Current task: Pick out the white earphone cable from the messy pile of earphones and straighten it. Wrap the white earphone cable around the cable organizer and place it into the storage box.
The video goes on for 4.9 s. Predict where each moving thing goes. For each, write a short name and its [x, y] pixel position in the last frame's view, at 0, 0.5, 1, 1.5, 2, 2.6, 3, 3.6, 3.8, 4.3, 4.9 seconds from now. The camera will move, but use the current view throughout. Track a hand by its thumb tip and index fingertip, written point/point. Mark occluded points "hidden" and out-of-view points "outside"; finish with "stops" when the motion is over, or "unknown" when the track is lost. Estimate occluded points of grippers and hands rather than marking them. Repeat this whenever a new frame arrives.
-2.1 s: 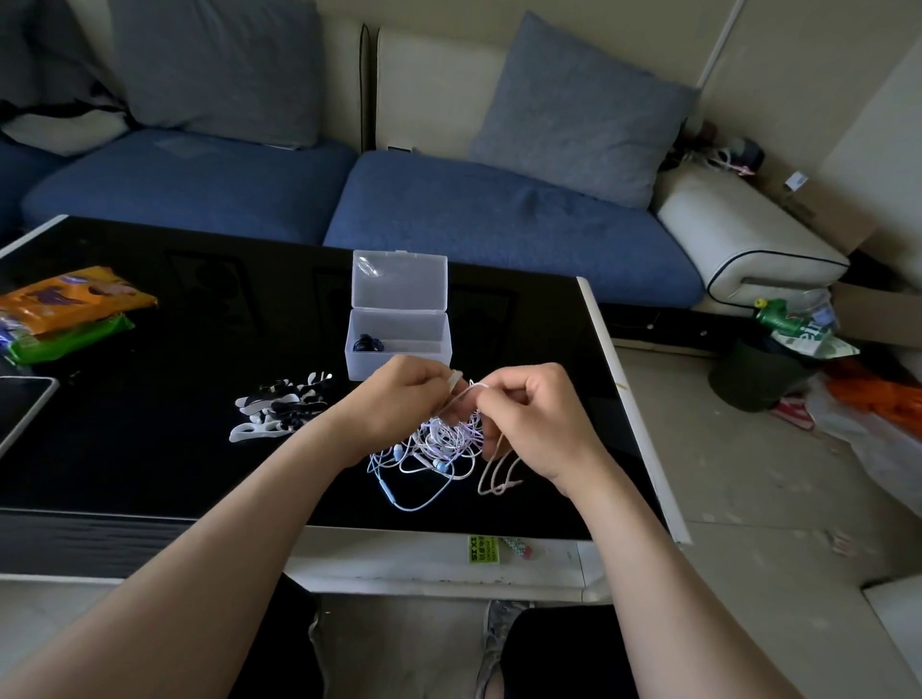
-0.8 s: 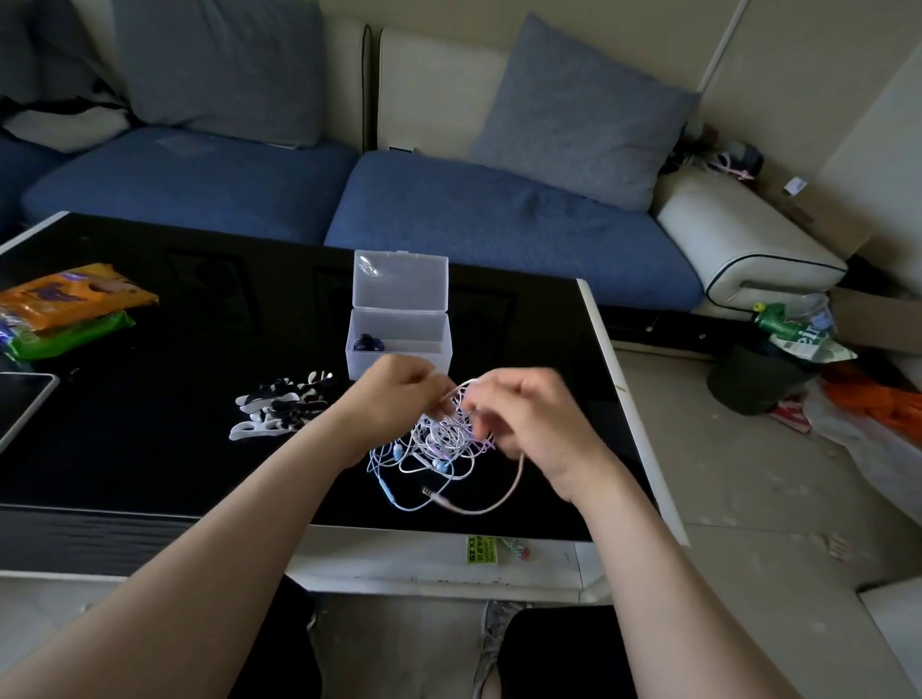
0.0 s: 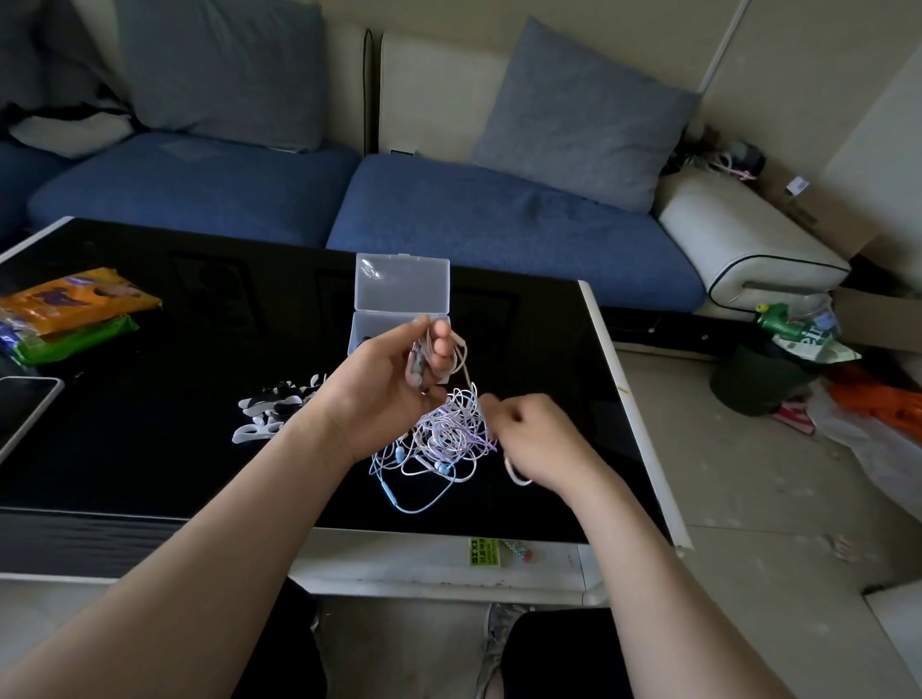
white earphone cable: [439, 357] [458, 397] [458, 375] [455, 396] [441, 399] [410, 369] [398, 344] [383, 311] [360, 308] [349, 325] [347, 292]
left hand: [434, 324]/[445, 334] [442, 392]/[456, 427] [454, 339]/[477, 366] [440, 382]/[452, 411] [448, 380]/[458, 409] [403, 321]/[428, 356] [385, 291]/[419, 333] [367, 276]/[371, 312] [340, 273]/[347, 311] [337, 296]/[335, 324] [310, 260]/[334, 291]
right hand: [486, 392]/[498, 443] [480, 371]/[476, 401] [484, 384]/[471, 418] [443, 407]/[455, 440] [461, 362]/[454, 382] [414, 345]/[406, 352] [397, 320]/[391, 333] [398, 294]/[382, 313] [377, 352]/[367, 370] [308, 423]/[312, 420] [396, 321]/[405, 303]

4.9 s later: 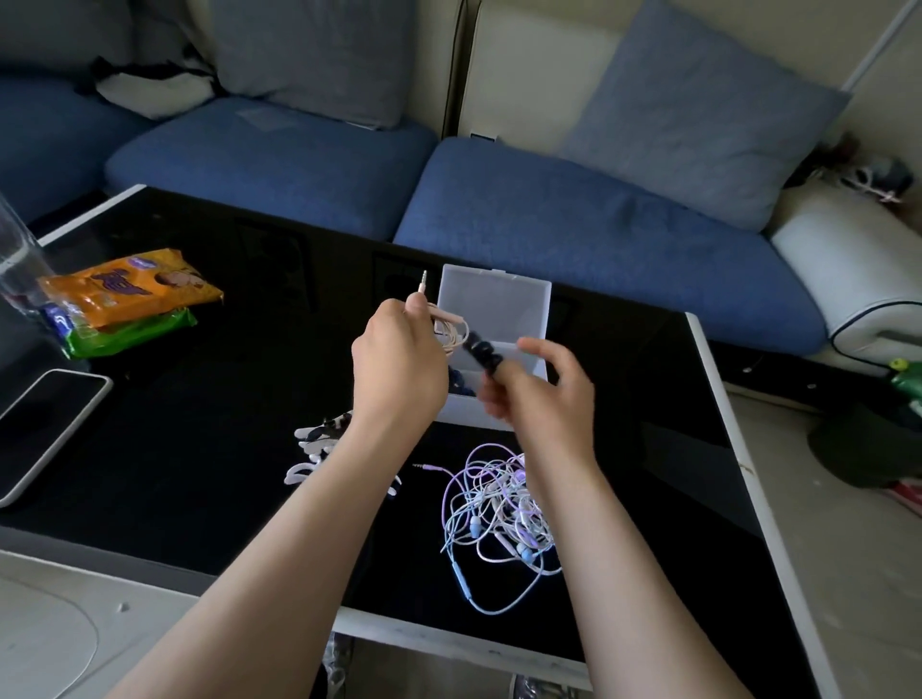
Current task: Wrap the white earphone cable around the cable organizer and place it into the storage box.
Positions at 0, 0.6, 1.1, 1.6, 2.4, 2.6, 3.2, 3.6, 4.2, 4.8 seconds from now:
white earphone cable: [447, 330] [527, 328] [553, 338] [545, 345] [554, 349] [557, 344] [564, 349] [560, 327] [563, 365] [556, 349]
black and white cable organizer: [484, 353] [562, 327] [593, 353] [592, 339] [597, 349] [588, 365] [593, 339] [564, 327] [544, 351] [537, 337]
left hand: [408, 286]/[430, 325] [502, 295]/[528, 331] [531, 303]/[555, 334] [524, 306]/[543, 329] [544, 313]/[561, 346] [551, 308]/[566, 344] [575, 325]/[583, 348] [554, 306]/[577, 320] [536, 329]/[555, 371] [544, 319]/[548, 329]
right hand: [501, 370]/[514, 348] [582, 335]/[575, 306] [575, 378]/[605, 307] [595, 350]/[592, 314] [575, 343]/[589, 321] [563, 354]/[560, 333] [567, 352]/[599, 314] [549, 350]/[561, 306] [540, 360]/[553, 312] [523, 373]/[546, 314]

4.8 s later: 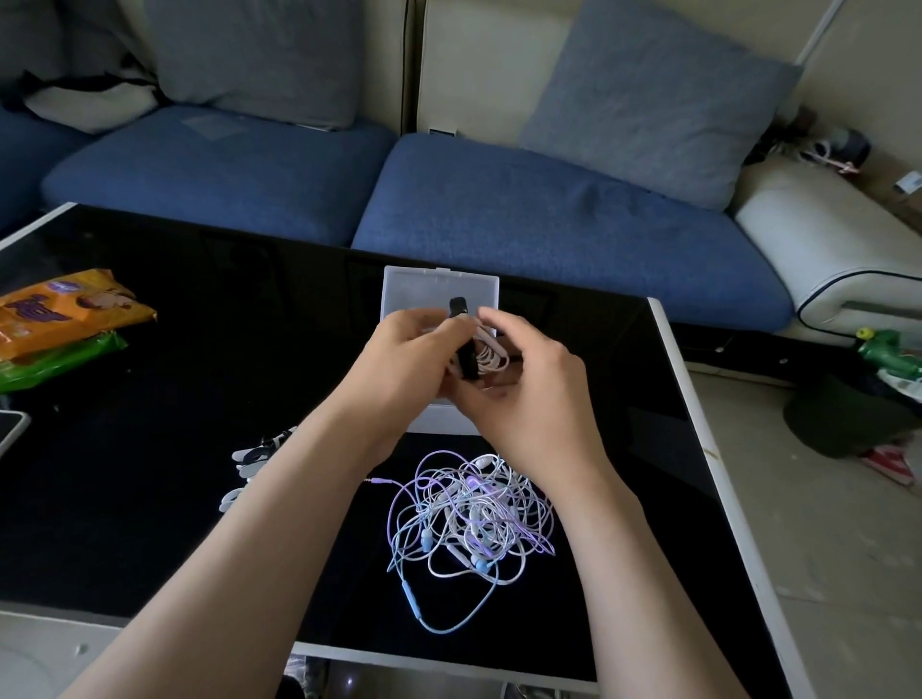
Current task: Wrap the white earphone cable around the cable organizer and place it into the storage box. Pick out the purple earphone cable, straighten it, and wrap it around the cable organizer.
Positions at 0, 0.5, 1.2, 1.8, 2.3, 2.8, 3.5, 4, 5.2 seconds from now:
white earphone cable: [486, 350] [474, 324] [482, 306] [469, 304] [468, 310] [449, 342] [454, 352] hidden [443, 395]
black and white cable organizer: [464, 339] [460, 324] [471, 310] [458, 306] [457, 313] [429, 341] [463, 354] [430, 382] [444, 390]
purple earphone cable: [483, 503] [483, 503] [483, 503] [483, 503] [483, 503] [483, 503] [483, 503] [483, 503] [518, 466]
tangled pile of earphones: [471, 522] [471, 522] [471, 522] [471, 522] [471, 522] [471, 522] [471, 522] [471, 522] [512, 496]
left hand: [469, 320]/[478, 329] [451, 314]/[476, 325] [472, 310]/[472, 315] [454, 295]/[440, 307] [452, 299]/[460, 311] [430, 333]/[447, 331] [371, 382]/[385, 364] [355, 410]/[373, 388] [496, 432]/[468, 442]
right hand: [450, 379]/[473, 314] [439, 347]/[482, 346] [437, 340]/[462, 319] [464, 344]/[457, 340] [484, 339]/[489, 320] [446, 377]/[492, 299] [447, 375]/[467, 319] [424, 380]/[426, 389] [569, 476]/[540, 424]

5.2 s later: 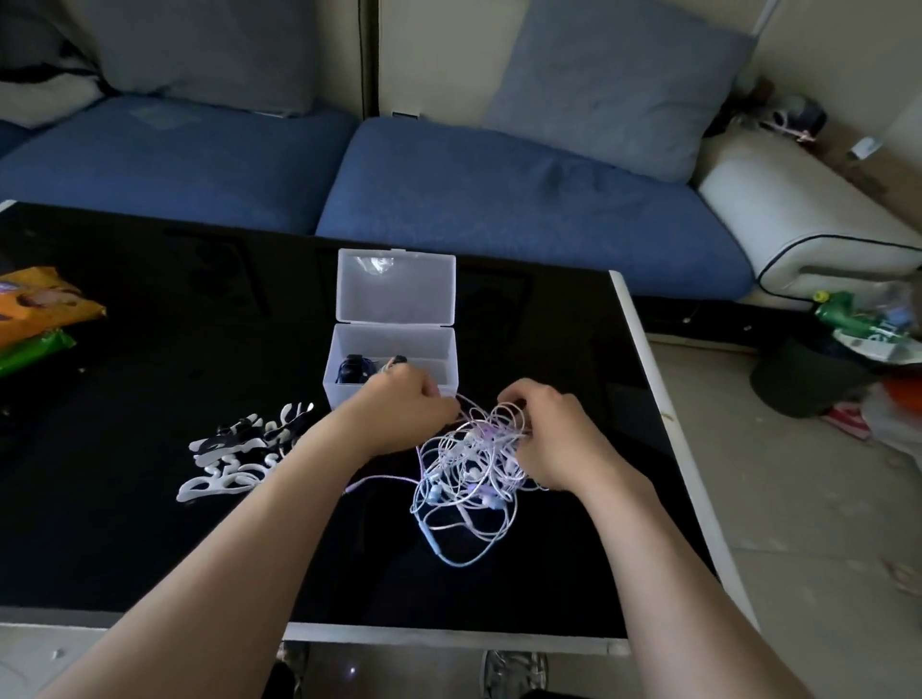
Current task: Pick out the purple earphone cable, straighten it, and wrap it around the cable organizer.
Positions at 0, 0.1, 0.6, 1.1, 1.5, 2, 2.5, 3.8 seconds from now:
purple earphone cable: [481, 440] [485, 431] [474, 416] [486, 366] [507, 387] [486, 419] [481, 409] [523, 415]
tangled pile of earphones: [473, 467] [482, 455] [481, 454] [475, 460] [484, 461] [496, 463] [486, 466] [486, 453]
left hand: [449, 404]/[424, 416] [466, 382]/[454, 400] [450, 328]/[461, 338] [453, 329]/[462, 334] [386, 472]/[428, 470] [479, 548]/[460, 492] [486, 357]/[469, 384] [428, 445]/[417, 473]
right hand: [526, 444]/[497, 396] [540, 434]/[511, 380] [519, 427]/[521, 365] [494, 354]/[486, 364] [525, 357]/[522, 352] [538, 391]/[512, 387] [496, 377]/[475, 383] [573, 361]/[557, 363]

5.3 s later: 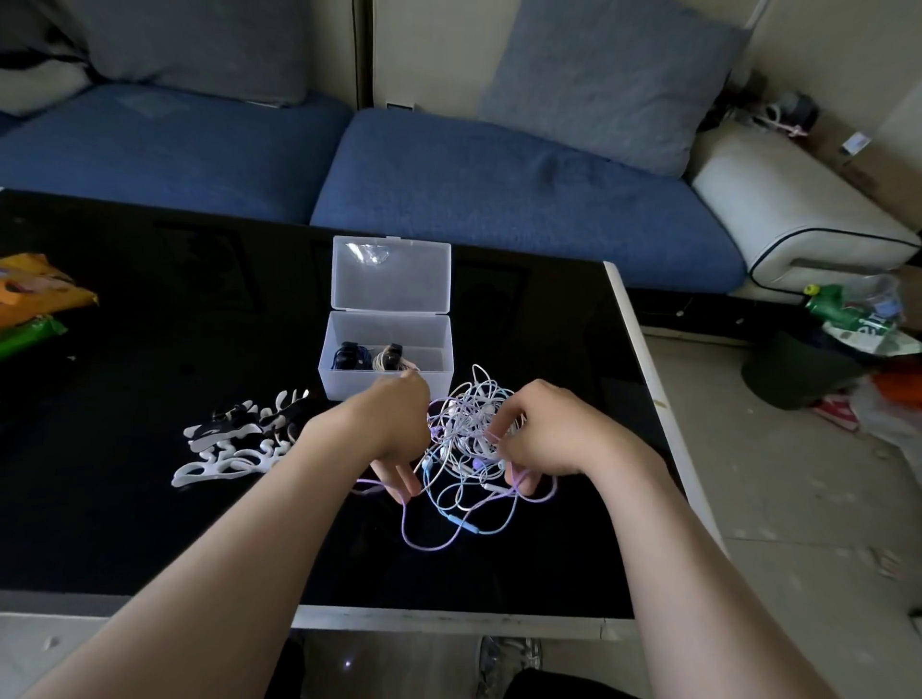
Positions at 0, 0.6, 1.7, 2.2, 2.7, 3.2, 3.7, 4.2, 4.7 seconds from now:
purple earphone cable: [504, 481] [514, 499] [495, 371] [507, 398] [514, 408] [520, 326] [499, 361] [521, 324] [500, 360]
left hand: [408, 434]/[411, 411] [422, 391]/[419, 412] [407, 363]/[421, 356] [394, 375]/[389, 362] [448, 327]/[413, 374] [502, 341]/[520, 348] [468, 366]/[476, 379] [475, 391]/[470, 406] [425, 327]/[442, 335]
right hand: [509, 440]/[496, 445] [507, 460]/[496, 449] [511, 291]/[512, 309] [538, 397]/[555, 399] [552, 418]/[550, 458] [543, 257]/[522, 292] [536, 332]/[499, 303] [599, 264]/[582, 270] [573, 312]/[583, 338]

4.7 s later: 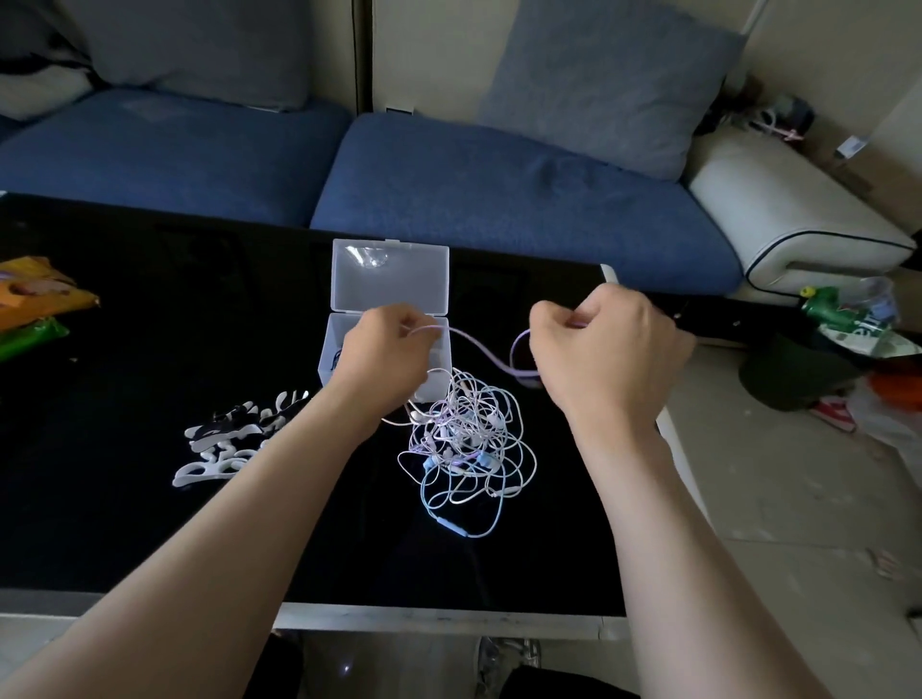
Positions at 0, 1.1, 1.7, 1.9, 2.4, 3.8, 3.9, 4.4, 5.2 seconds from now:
purple earphone cable: [497, 360] [385, 493] [545, 597] [546, 585] [547, 577] [548, 449] [526, 460] [520, 410] [380, 504]
tangled pile of earphones: [468, 442] [468, 442] [462, 463] [472, 459] [475, 452] [494, 465] [484, 494] [469, 506] [459, 513]
left hand: [423, 329]/[440, 337] [376, 467]/[406, 461] [417, 490]/[429, 482] [439, 482]/[452, 437] [444, 438]/[465, 419] [362, 361]/[375, 354] [365, 358]/[380, 354] [475, 393]/[432, 434] [403, 384]/[439, 408]
right hand: [568, 313]/[578, 339] [415, 462]/[398, 472] [495, 465]/[482, 491] [534, 483]/[516, 515] [496, 457]/[491, 480] [589, 364]/[565, 361] [581, 361]/[553, 365] [574, 345]/[554, 360] [483, 413]/[477, 414]

